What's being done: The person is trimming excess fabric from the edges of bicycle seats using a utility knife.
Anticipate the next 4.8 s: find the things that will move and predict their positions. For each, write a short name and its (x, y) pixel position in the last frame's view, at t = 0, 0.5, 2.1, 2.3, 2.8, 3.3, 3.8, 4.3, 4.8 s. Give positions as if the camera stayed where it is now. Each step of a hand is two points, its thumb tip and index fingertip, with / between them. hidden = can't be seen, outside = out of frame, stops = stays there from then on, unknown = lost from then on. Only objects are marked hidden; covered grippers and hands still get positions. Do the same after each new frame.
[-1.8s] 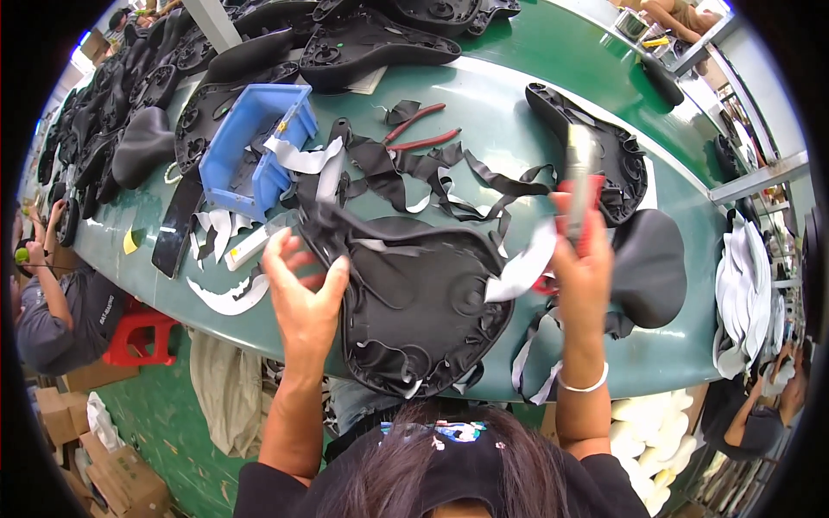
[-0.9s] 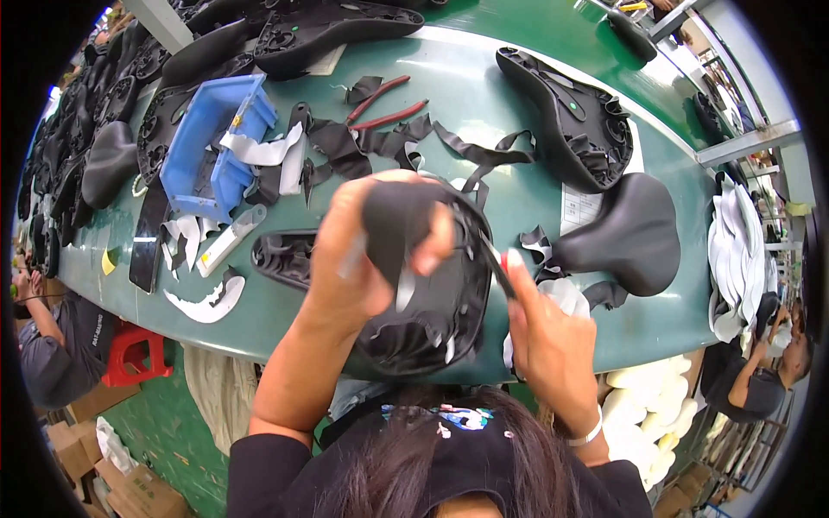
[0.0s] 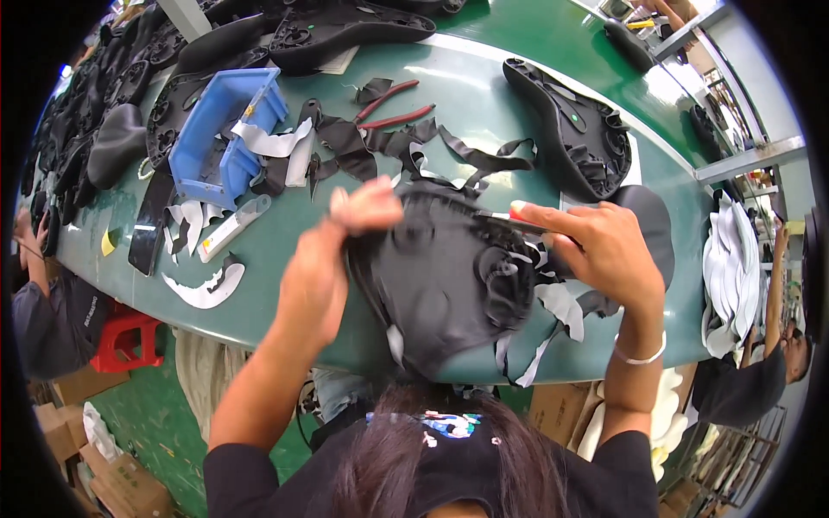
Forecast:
red utility knife: (521, 220) (533, 278) (668, 151) (587, 140) (588, 195) (545, 280) (653, 187) (622, 220) (525, 254)
black bicycle seat: (438, 278) (443, 302) (508, 204) (461, 202) (485, 257) (510, 228) (392, 99) outside outside
black bicycle seat with green sticker: (576, 129) (576, 129) (576, 129) (576, 129) (576, 129) (576, 129) (576, 129) (576, 129) (512, 176)
black and white fabric strip: (369, 233) (210, 126) hidden hidden hidden hidden hidden hidden hidden
left hand: (328, 191)/(388, 209) (237, 143)/(252, 151) (466, 257)/(429, 190) (443, 233)/(441, 221) (509, 209)/(498, 213) (397, 123)/(420, 191) (325, 74)/(338, 83) (412, 272)/(416, 258) (357, 210)/(372, 202)
right hand: (553, 241)/(521, 208) (561, 317)/(541, 272) (639, 174)/(668, 149) (555, 176)/(564, 136) (589, 222)/(604, 167) (549, 316)/(558, 271) (616, 189)/(620, 177) (606, 216)/(614, 199) (502, 264)/(497, 246)

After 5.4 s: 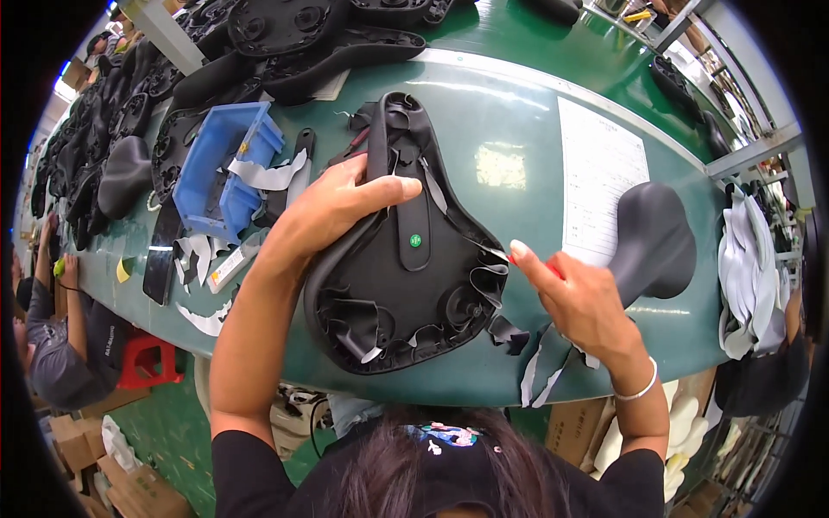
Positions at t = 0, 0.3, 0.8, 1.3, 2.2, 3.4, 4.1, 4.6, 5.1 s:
red utility knife: (525, 263) (502, 344) (560, 228) (500, 276) (501, 227) (536, 378) (635, 51) outside (541, 71)
black bicycle seat with green sticker: (404, 259) (401, 300) (384, 310) (400, 320) (433, 266) (442, 333) outside stops
black bicycle seat: hidden hidden hidden hidden hidden hidden outside outside (513, 1)
black and white fabric strip: hidden hidden (509, 239) (448, 232) (409, 202) (232, 149) (384, 272) stops
left hand: (415, 181)/(409, 182) (353, 231)/(358, 228) (308, 298)/(271, 284) (457, 246)/(429, 259) (351, 168)/(375, 169) (185, 117)/(230, 114) (501, 221)/(489, 200) (517, 182)/(504, 188) (452, 119)/(453, 120)
right hand: (545, 292)/(516, 250) (500, 375)/(515, 325) (527, 241)/(540, 196) (525, 304)/(503, 261) (541, 262)/(507, 228) (535, 403)/(544, 359) (604, 48)/(621, 53) outside (537, 96)/(527, 70)

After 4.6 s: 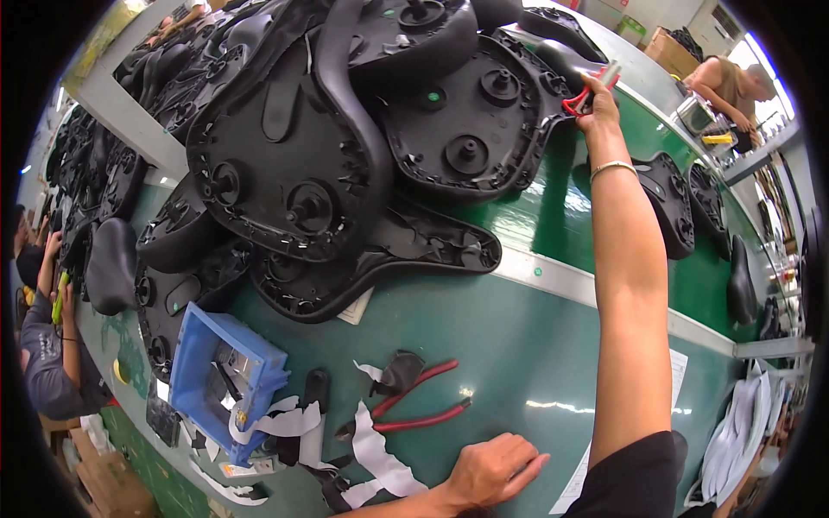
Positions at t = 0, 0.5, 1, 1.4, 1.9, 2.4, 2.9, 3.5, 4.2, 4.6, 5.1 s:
red utility knife: (593, 91) (618, 407) outside outside outside outside outside outside outside outside outside
black bicycle seat: (567, 65) (646, 401) outside outside outside outside outside outside (421, 515) (435, 488) outside
black and white fabric strip: hidden hidden hidden hidden hidden outside outside outside outside (458, 510) outside
left hand: (537, 452)/(522, 456) (494, 409)/(494, 379) (405, 512)/(409, 458) outside/(408, 487) outside/(359, 509) outside outside outside outside (454, 505)/(445, 503) outside
right hand: (572, 75)/(579, 77) (597, 430)/(604, 406) outside outside outside outside outside outside outside outside outside

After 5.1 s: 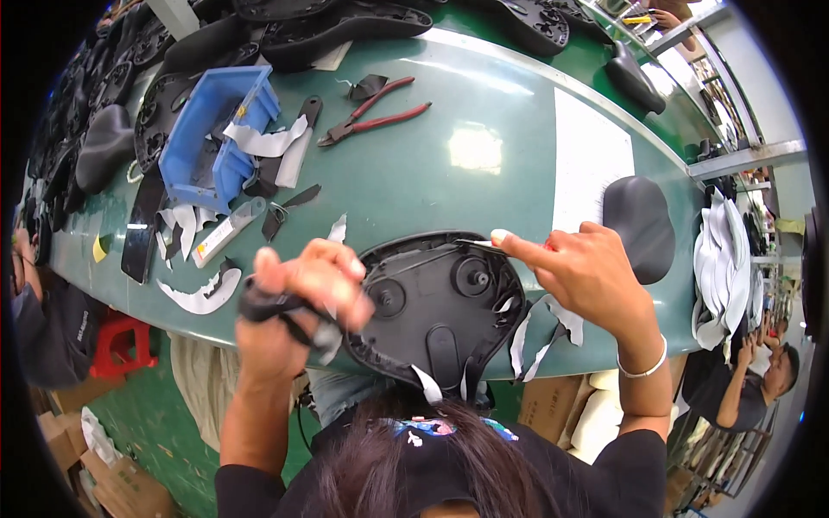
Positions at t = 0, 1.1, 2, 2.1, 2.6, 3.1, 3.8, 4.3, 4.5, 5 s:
red utility knife: (505, 243) (538, 355) (489, 319) (486, 314) (588, 224) outside (639, 3) (544, 185) (501, 220) (495, 330)
black bicycle seat: (434, 308) (437, 316) (399, 256) (399, 256) (404, 270) (475, 7) stops
black bicycle seat with green sticker: hidden hidden hidden hidden outside outside outside (416, 221) (392, 238) (396, 276)
black and white fabric strip: (285, 315) (322, 126) hidden hidden hidden hidden hidden hidden hidden hidden
left hand: (244, 244)/(329, 303) (317, 67)/(338, 108) (454, 300)/(456, 292) (452, 299)/(453, 292) (377, 207)/(344, 215) (481, 113)/(472, 113) (480, 98)/(477, 108) (407, 140)/(392, 139) (406, 136)/(393, 140) (351, 205)/(349, 196)
right hand: (546, 266)/(507, 237) (519, 373)/(553, 326) (511, 335)/(481, 310) (511, 334)/(472, 310) (573, 232)/(583, 200) outside (626, 12)/(637, 12) (530, 210)/(536, 174) (529, 241)/(514, 204) (491, 353)/(504, 308)

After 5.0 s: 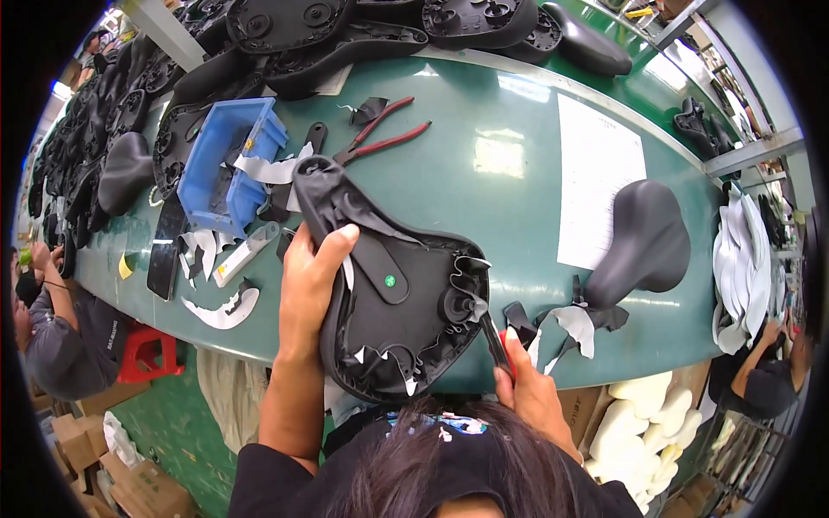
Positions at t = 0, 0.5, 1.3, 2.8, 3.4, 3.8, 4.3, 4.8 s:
red utility knife: (500, 347) (546, 231) (498, 325) (543, 354) (639, 200) (608, 69) (606, 157) (541, 287)
black bicycle seat with green sticker: (399, 298) (399, 312) (412, 309) (456, 340) (420, 209) outside outside hidden
black bicycle seat with green sticker: (589, 45) (589, 45) (589, 45) (589, 45) (589, 45) (567, 35) (609, 95) (410, 271)
black and white fabric strip: hidden (489, 271) (336, 225) (449, 196) (375, 112) (425, 128) (433, 148) (433, 148)
left hand: (349, 234)/(351, 222) (326, 288)/(278, 265) (324, 162)/(354, 203) (435, 145)/(437, 157) (371, 123)/(393, 145) (480, 164)/(466, 169) (475, 140)/(467, 132) (393, 191)/(398, 189)
right hand: (497, 369)/(508, 326) (527, 236)/(538, 203) (504, 359)/(507, 309) (552, 374)/(556, 333) (609, 208)/(625, 187) (596, 60)/(603, 55) (585, 176)/(588, 149) (533, 315)/(539, 267)

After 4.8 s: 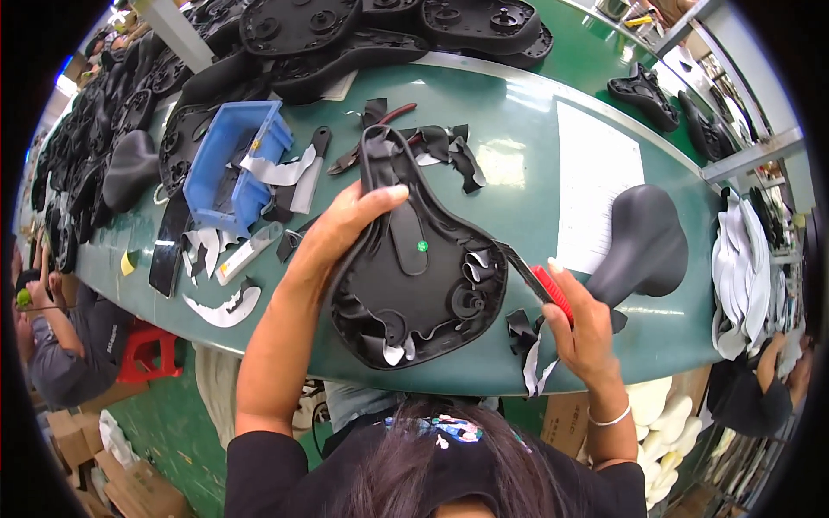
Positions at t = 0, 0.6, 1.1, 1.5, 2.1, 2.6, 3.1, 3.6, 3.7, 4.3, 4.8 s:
red utility knife: (544, 287) (505, 346) (564, 242) (554, 271) (518, 287) (528, 361) (494, 232) (507, 314) (512, 259) (525, 320) (573, 322)
black bicycle seat with green sticker: (414, 269) (414, 291) (417, 291) (424, 309) (428, 301) (421, 323) (413, 289) (408, 281) (419, 275) (432, 358) (431, 340)
black and white fabric scrap: hidden hidden (520, 244) (456, 245) (385, 152) (493, 217) stops
black and white fabric strip: hidden hidden hidden hidden hidden hidden (475, 262) (409, 228) (408, 224) (470, 312) (417, 248)
left hand: (400, 189)/(405, 189) (378, 219)/(381, 217) (336, 275)/(284, 247) (475, 248)/(453, 251) (405, 169)/(399, 182) (413, 252)/(384, 248) (472, 268)/(467, 255) (384, 182)/(380, 186) (353, 187)/(366, 186) (461, 326)/(435, 315) (408, 296)/(393, 289)
right hand: (536, 316)/(543, 267) (506, 378)/(519, 334) (538, 248)/(556, 213) (539, 292)/(557, 236) (537, 318)/(522, 274) (515, 385)/(523, 334) (482, 268)/(500, 214) (530, 344)/(515, 301) (544, 292)/(521, 252) (547, 355)/(526, 319) (560, 337)/(585, 297)

